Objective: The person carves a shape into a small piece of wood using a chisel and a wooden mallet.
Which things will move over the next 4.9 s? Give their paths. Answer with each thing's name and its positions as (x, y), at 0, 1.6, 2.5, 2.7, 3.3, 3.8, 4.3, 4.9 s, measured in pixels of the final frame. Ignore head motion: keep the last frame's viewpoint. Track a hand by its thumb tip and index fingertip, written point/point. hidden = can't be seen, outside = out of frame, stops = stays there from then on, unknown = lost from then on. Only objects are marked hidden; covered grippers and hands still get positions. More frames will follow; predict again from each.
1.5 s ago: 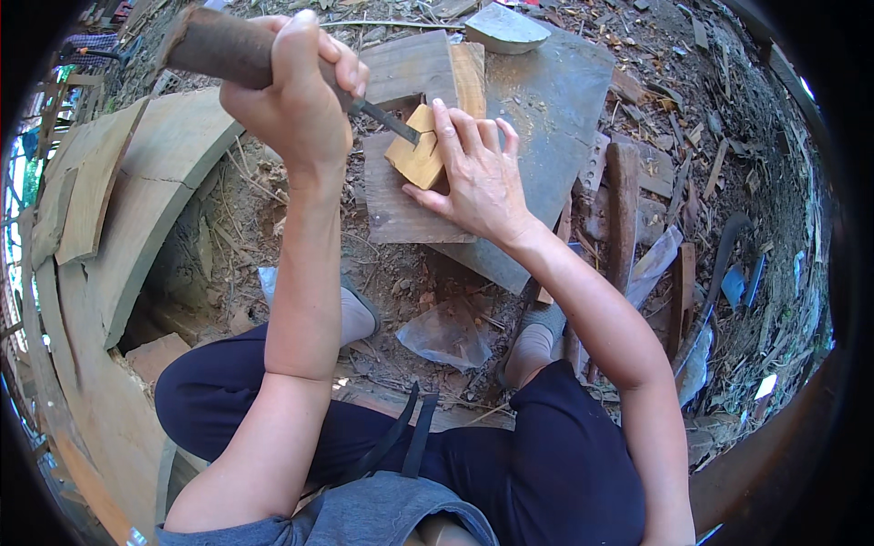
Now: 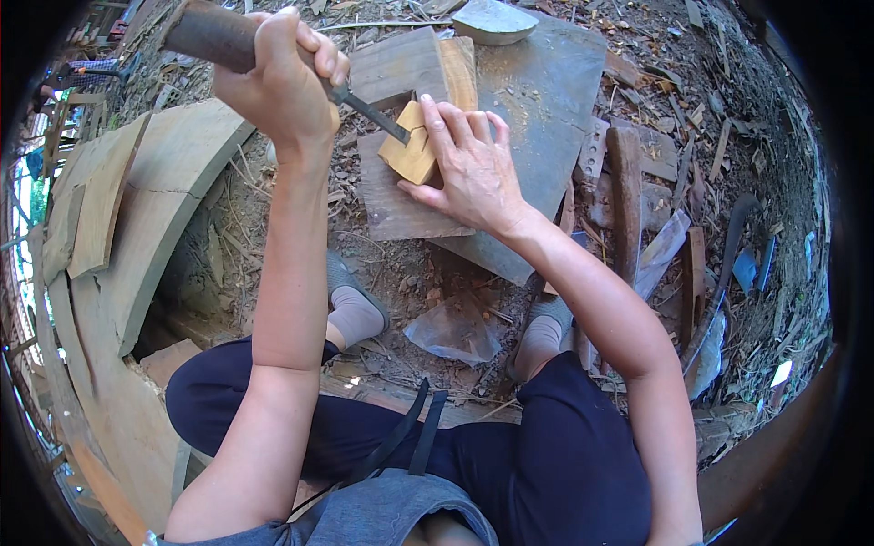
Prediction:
wooden-handled chisel: (294, 63) (345, 51) (335, 48) (350, 31) (242, 80) (265, 110) (329, 85) (215, 123)
long wooden club mallet: (625, 205) hidden (637, 220) (643, 211) stops
left hand: (289, 13)/(290, 29) (372, 25)/(360, 30) (356, 13)/(347, 20) outside (185, 60)/(193, 70) (216, 59)/(237, 66) (215, 31)/(285, 2) (139, 47)/(179, 89)

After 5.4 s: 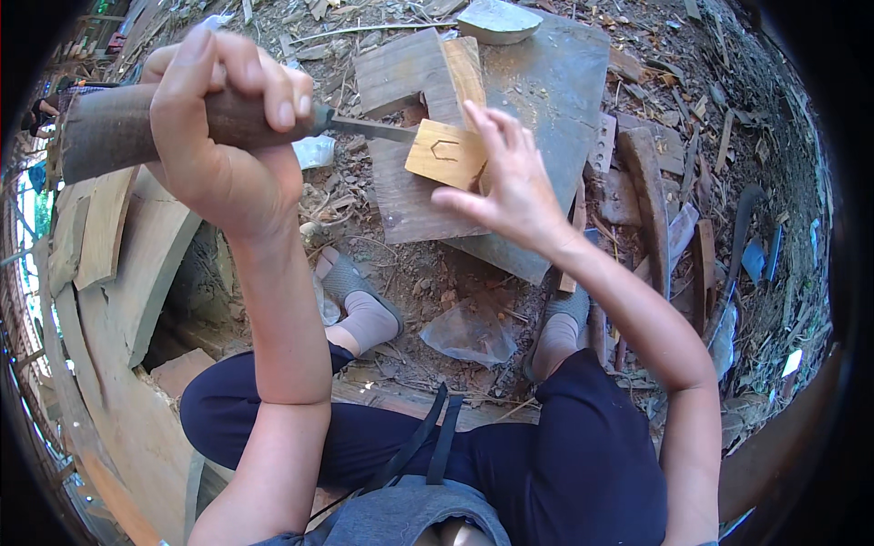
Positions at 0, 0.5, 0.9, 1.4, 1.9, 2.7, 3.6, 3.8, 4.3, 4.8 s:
wooden-handled chisel: (249, 119) (285, 82) (282, 85) (304, 67) (322, 61) (307, 78) (317, 82) (327, 80) (338, 69) (396, 49)
long wooden club mallet: (651, 205) (651, 205) (651, 205) (651, 205) (651, 205) (651, 205) (651, 205) (651, 205) (657, 215) outside
left hand: (169, 37)/(214, 74) (168, 44)/(235, 1) (96, 139)/(223, 6) (127, 111)/(291, 31) (158, 59)/(314, 16) (233, 35)/(283, 39) (248, 19)/(291, 38) (296, 7)/(318, 32) (345, 26)/(353, 33) (425, 18)/(414, 34)
right hand: (468, 179)/(471, 103) (458, 189)/(446, 101) (453, 188)/(452, 107) (441, 186)/(455, 109) unknown

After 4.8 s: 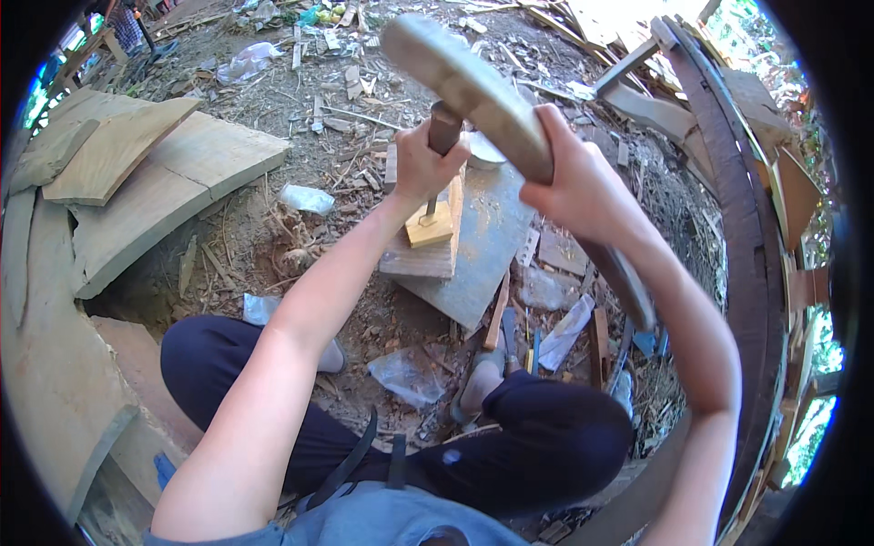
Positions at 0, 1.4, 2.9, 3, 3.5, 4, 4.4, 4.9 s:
wooden-handled chisel: (440, 150) (430, 149) (418, 150) (404, 145) (317, 198) (317, 179) (364, 160) (353, 160)
long wooden club mallet: (530, 147) (566, 298) (557, 305) stops
left hand: (462, 141)/(450, 146) (455, 139)/(449, 145) (429, 126)/(428, 132) (411, 119)/(411, 127) (271, 178)/(284, 185) (283, 138)/(288, 150) (343, 104)/(352, 124) (310, 114)/(333, 115)
right hand: (537, 174)/(544, 111) (556, 321)/(579, 301) (407, 252)/(425, 205) (403, 251)/(422, 202) (407, 243)/(439, 200) (409, 254)/(446, 200) (413, 252)/(440, 200) (409, 256)/(417, 197)

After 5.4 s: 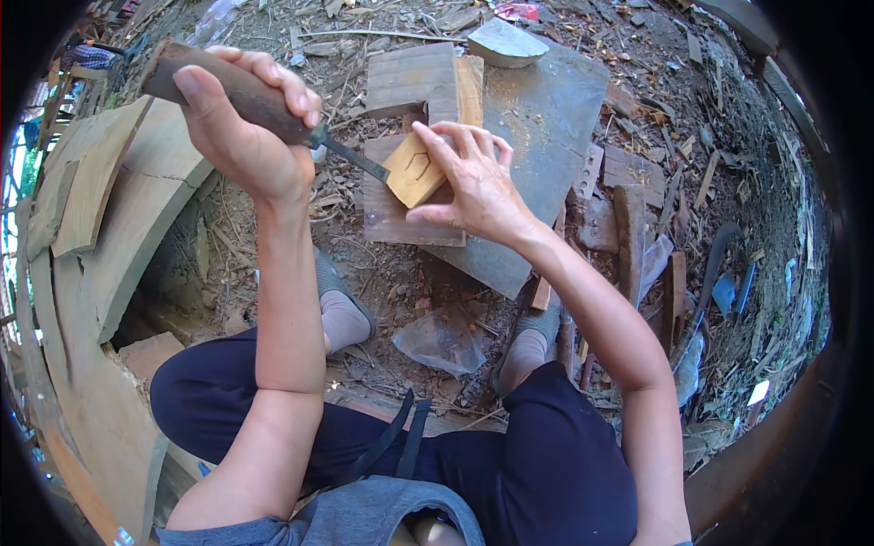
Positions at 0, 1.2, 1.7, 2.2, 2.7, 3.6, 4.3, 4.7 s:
wooden-handled chisel: (277, 113) (298, 93) (323, 89) (339, 108) (296, 106) (323, 108) (338, 93) (344, 87)
left hand: (172, 86)/(244, 54) (209, 57)/(285, 44) (338, 32)/(327, 52) (367, 59)/(350, 65) (300, 54)/(280, 55) (338, 60)/(315, 81) (360, 57)/(342, 61) (369, 60)/(351, 59)
right hand: (414, 216)/(422, 127) (403, 212)/(420, 130) (402, 210)/(422, 130) (404, 210)/(424, 130) (403, 210)/(423, 131) (401, 207)/(420, 130) (616, 269)/(643, 252) unknown

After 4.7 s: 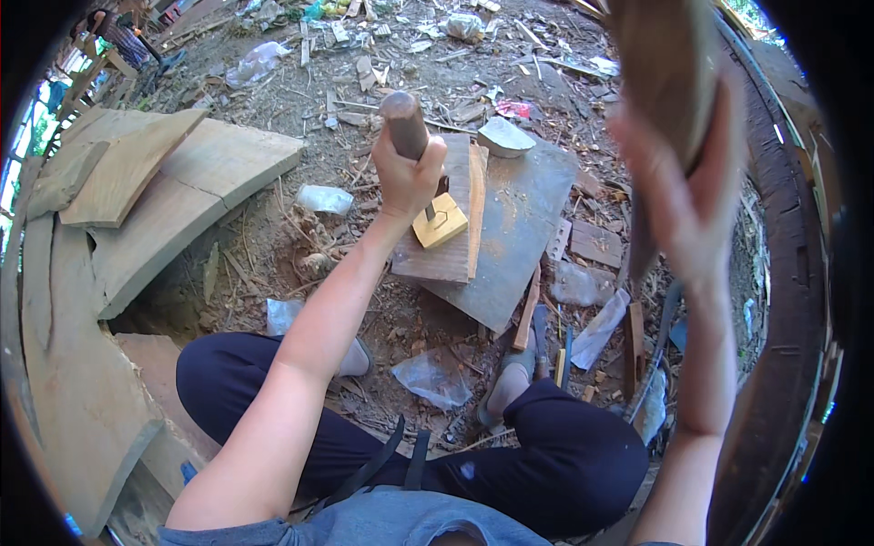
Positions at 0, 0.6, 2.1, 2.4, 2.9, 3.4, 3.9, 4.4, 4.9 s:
wooden-handled chisel: (412, 153) (425, 149) (395, 161) (358, 200) (367, 169) (379, 163) (366, 163) (406, 143) (406, 143)
long wooden club mallet: (662, 109) (501, 68) (603, 263) (603, 263) (603, 263) (603, 263) (603, 263) (603, 263) (608, 292)
left hand: (432, 138)/(421, 135) (446, 138)/(434, 120) (411, 140)/(403, 147) (352, 167)/(345, 175) (371, 139)/(360, 135) (380, 128)/(367, 130) (361, 124)/(347, 129) (418, 115)/(404, 120) (421, 117)/(412, 127)
right hand: (615, 142)/(645, 75) (475, 102)/(499, 42) (414, 247)/(446, 185) (414, 245)/(443, 184) (412, 248)/(441, 185) (411, 247)/(441, 185) (412, 246)/(441, 185) (434, 240)/(465, 185) (591, 303)/(621, 292)

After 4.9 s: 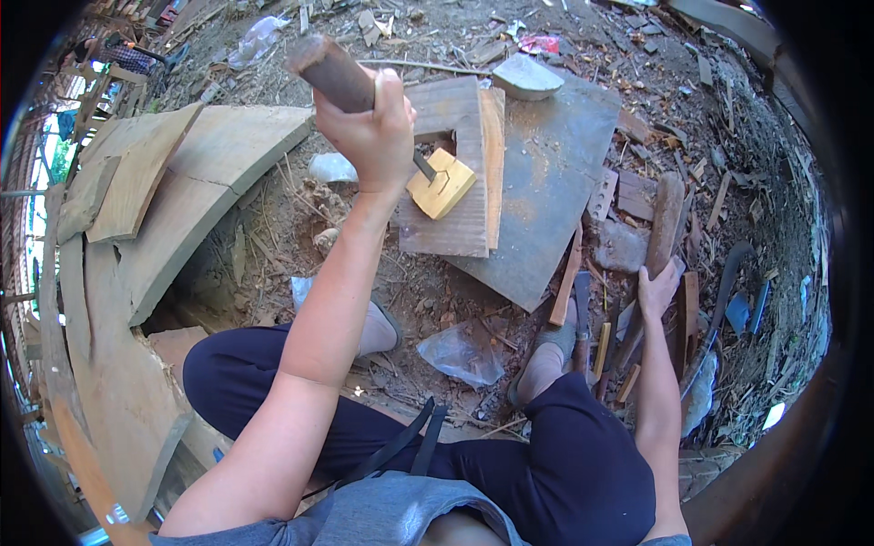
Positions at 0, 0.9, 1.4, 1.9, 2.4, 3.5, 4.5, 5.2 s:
wooden-handled chisel: (371, 109) (391, 111) (386, 104) (372, 118) (377, 105) (299, 166) (331, 165) (338, 166)
small yellow wood block: (441, 183) (441, 183) (441, 183) (441, 183) (435, 184) (436, 186) (459, 177) (459, 191)
long wooden club mallet: (658, 259) (111, 255) (429, 73) (642, 258) (639, 248) stops
left hand: (385, 74)/(373, 89) (406, 79)/(384, 69) (409, 78)/(388, 69) (389, 86)/(374, 90) (396, 66)/(383, 79) (287, 119)/(258, 124) (295, 111)/(301, 121) (301, 109)/(310, 128)
right hand: (640, 268)/(673, 256) (427, 158)/outside (507, 139)/(528, 20) (637, 276)/(664, 250) (424, 217)/(459, 150) (427, 219)/(449, 150) (466, 213)/(481, 143) (478, 213)/(462, 146)

